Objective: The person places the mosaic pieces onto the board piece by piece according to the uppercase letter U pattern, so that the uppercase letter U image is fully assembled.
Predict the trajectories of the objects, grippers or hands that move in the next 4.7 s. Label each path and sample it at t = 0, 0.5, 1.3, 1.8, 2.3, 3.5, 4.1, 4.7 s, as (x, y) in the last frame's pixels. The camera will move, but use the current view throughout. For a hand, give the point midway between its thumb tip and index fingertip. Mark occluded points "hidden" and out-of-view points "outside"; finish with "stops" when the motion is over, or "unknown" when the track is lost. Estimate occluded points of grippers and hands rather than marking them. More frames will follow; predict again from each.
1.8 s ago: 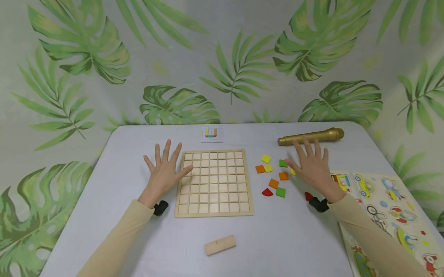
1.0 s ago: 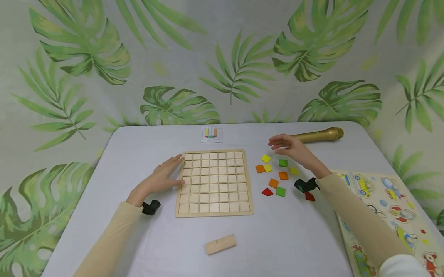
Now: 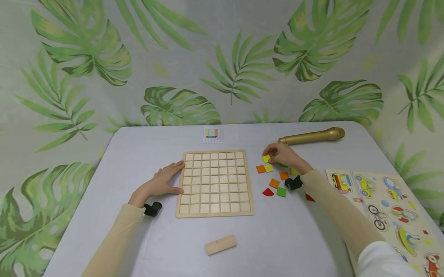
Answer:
yellow square tile: (266, 158) (263, 156) (210, 158) (197, 163) stops
right hand: (269, 158) (266, 154) (214, 156) (202, 160) (201, 161) (272, 155) (274, 161) (271, 167)

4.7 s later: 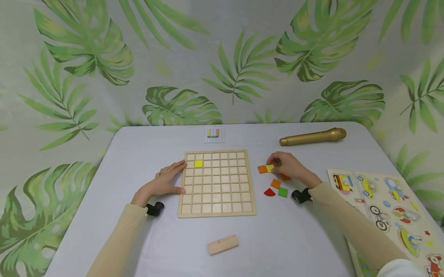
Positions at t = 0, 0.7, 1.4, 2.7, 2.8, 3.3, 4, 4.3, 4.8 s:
yellow square tile: (270, 168) (269, 164) (227, 164) (198, 172) stops
right hand: (272, 167) (270, 161) (229, 161) (208, 165) (214, 163) (256, 156) (298, 160) (298, 165) (297, 171)

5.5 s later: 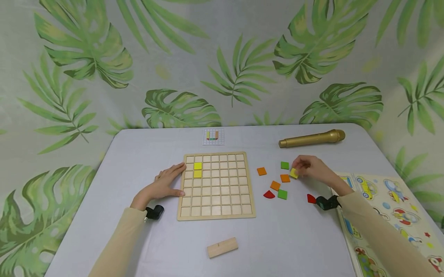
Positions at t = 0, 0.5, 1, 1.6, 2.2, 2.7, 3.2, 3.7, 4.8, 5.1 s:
yellow square tile: (293, 173) (267, 170) (225, 174) (197, 181) stops
red quarter-circle tile: (269, 195) (269, 195) (269, 195) (269, 195) (269, 195) (269, 195) (269, 195) (269, 195) (262, 192) (248, 188)
right hand: (296, 169) (269, 167) (228, 170) (201, 178) (201, 178) (236, 169) (268, 169) (270, 182) (264, 191) (250, 187)

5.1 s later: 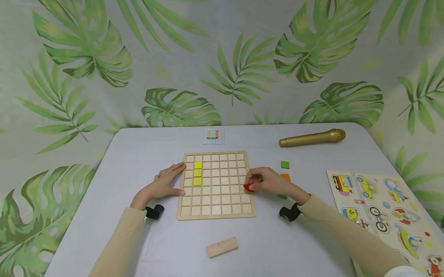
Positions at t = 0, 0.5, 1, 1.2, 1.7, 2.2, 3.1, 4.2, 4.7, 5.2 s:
red quarter-circle tile: (248, 187) (210, 188) (197, 191) stops
green square tile: (282, 196) (282, 196) (282, 196) (282, 196) (282, 196) (282, 196) (282, 196) (270, 192) (229, 189) (207, 190)
right hand: (250, 186) (214, 186) (200, 188) (201, 188) (209, 184) (251, 177) (287, 184) (272, 189) (232, 185) (211, 187)

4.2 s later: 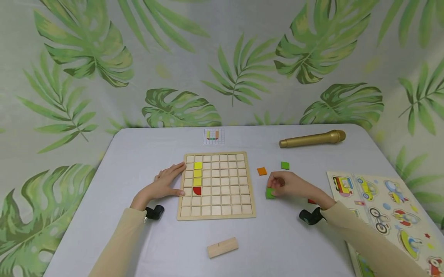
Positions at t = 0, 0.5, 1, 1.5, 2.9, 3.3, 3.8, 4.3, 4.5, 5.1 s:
green square tile: (270, 193) (229, 189) (207, 190) stops
green square tile: (285, 165) (285, 165) (285, 165) (285, 165) (285, 164) (285, 166) (281, 166) (256, 174) (243, 180) (216, 190)
right hand: (272, 190) (232, 186) (211, 187) (212, 185) (288, 162) (287, 165) (285, 164) (259, 171) (246, 176) (219, 187)

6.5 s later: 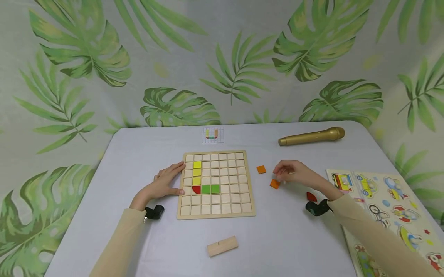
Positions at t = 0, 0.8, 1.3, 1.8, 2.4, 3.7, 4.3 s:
red quarter-circle tile: (311, 197) (311, 197) (308, 198) (267, 190) (227, 187) stops
right hand: (277, 175) (306, 191) (303, 195) (270, 187) (231, 184) (255, 167) (267, 165)

